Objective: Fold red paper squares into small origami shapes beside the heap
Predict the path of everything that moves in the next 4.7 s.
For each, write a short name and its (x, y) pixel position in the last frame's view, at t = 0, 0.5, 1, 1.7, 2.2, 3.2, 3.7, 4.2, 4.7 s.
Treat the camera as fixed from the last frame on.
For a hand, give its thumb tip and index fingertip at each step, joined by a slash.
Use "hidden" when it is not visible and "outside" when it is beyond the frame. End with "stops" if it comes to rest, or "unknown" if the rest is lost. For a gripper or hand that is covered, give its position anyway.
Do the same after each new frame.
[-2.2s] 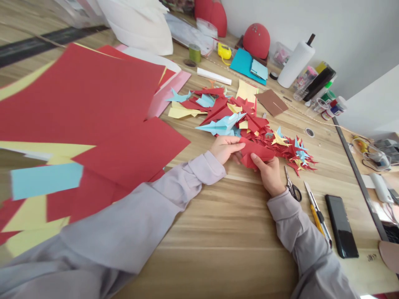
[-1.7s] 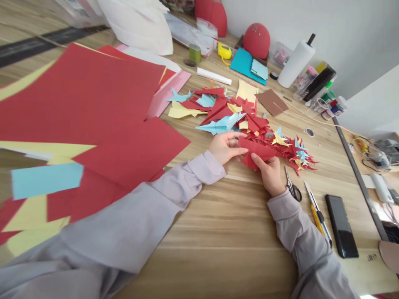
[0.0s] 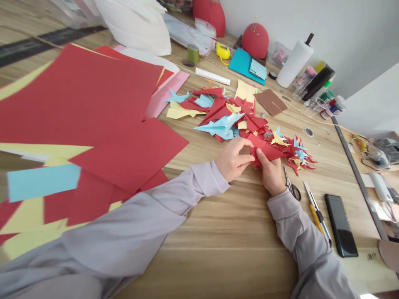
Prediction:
small folded red paper: (262, 149) (260, 147) (248, 159) (247, 163) (246, 165) (246, 162) (247, 161) (247, 158) (248, 155)
left hand: (250, 159)/(255, 160) (250, 151)/(254, 152) (250, 147)/(248, 145) (251, 155)/(248, 151) (250, 153)/(248, 153) (249, 153)/(247, 147) (251, 158)/(249, 147) (249, 151)/(249, 142) (246, 148)/(249, 145)
right hand: (260, 150)/(257, 147) (282, 145)/(263, 152) (265, 149)/(259, 152) (253, 155)/(254, 158) (252, 155)/(251, 160) (255, 153)/(253, 155) (254, 154)/(252, 157) (255, 153)/(253, 153) (255, 154)/(255, 145)

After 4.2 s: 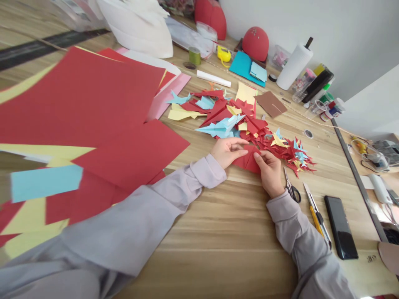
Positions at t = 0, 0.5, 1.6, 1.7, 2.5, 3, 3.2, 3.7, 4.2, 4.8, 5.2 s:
left hand: (249, 153)/(250, 143) (247, 150)/(249, 146) (246, 155)/(250, 148) (247, 155)/(250, 149) (251, 154)/(247, 153) (251, 156)/(242, 149) (251, 154)/(241, 147) (251, 152)/(244, 147) (252, 157)/(245, 147) stops
right hand: (255, 155)/(253, 155) (255, 155)/(255, 146) (253, 159)/(253, 152) (252, 159)/(253, 152) (254, 155)/(254, 157) (253, 154)/(255, 157) (254, 154)/(258, 155) (254, 155)/(258, 154) (255, 154)/(257, 156) (253, 155)/(253, 160) (254, 155)/(253, 161)

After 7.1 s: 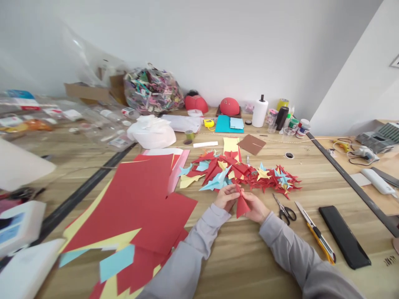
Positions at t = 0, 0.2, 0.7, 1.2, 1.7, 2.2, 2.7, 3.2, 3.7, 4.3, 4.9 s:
left hand: (240, 195)/(240, 187) (241, 194)/(239, 187) (241, 194)/(238, 190) (240, 191)/(240, 189) (239, 190)/(239, 189) (236, 185)/(237, 190) (243, 196)/(241, 190) (240, 192)/(239, 185) stops
right hand: (242, 192)/(240, 195) (242, 192)/(241, 197) (239, 196)/(239, 199) (240, 196)/(241, 201) (237, 198)/(241, 204) (237, 198)/(241, 205) (243, 191)/(246, 198) (245, 189)/(245, 198) (250, 187)/(244, 193) (241, 195)/(241, 193) (240, 195)/(241, 195)

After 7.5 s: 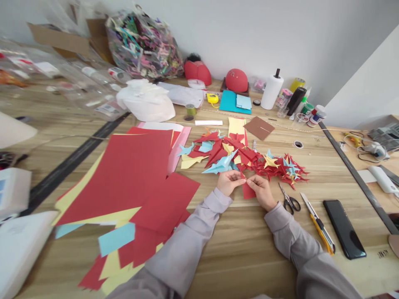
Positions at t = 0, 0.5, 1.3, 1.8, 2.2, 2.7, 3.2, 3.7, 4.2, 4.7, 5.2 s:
small folded red paper: (247, 189) (246, 189) (250, 182) (248, 184) (245, 179) (245, 179) (245, 183) (247, 189) (250, 187) stops
right hand: (247, 180)/(248, 184) (245, 182)/(246, 185) (251, 177)/(250, 180) (252, 177)/(249, 181) (247, 180)/(248, 181) (248, 180)/(249, 183) (246, 180)/(248, 181) (246, 181)/(248, 185) (252, 176)/(254, 183) stops

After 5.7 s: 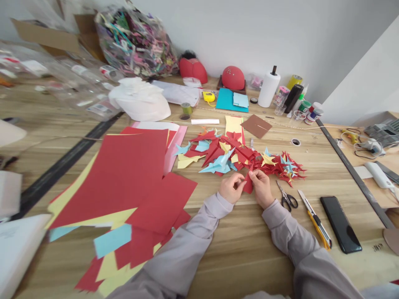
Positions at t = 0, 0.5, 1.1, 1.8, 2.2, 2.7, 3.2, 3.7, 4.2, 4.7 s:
small folded red paper: (248, 184) (248, 184) (248, 182) (239, 176) (238, 176) (238, 175) (239, 178) (240, 179) stops
left hand: (245, 182)/(245, 181) (246, 182)/(244, 183) (243, 179)/(240, 181) (239, 173)/(235, 167) (241, 175)/(236, 172) (242, 175)/(236, 171) (241, 174)/(236, 173) (243, 178)/(234, 177) stops
right hand: (250, 172)/(251, 179) (251, 171)/(252, 178) (252, 171)/(253, 179) (244, 178)/(244, 179) stops

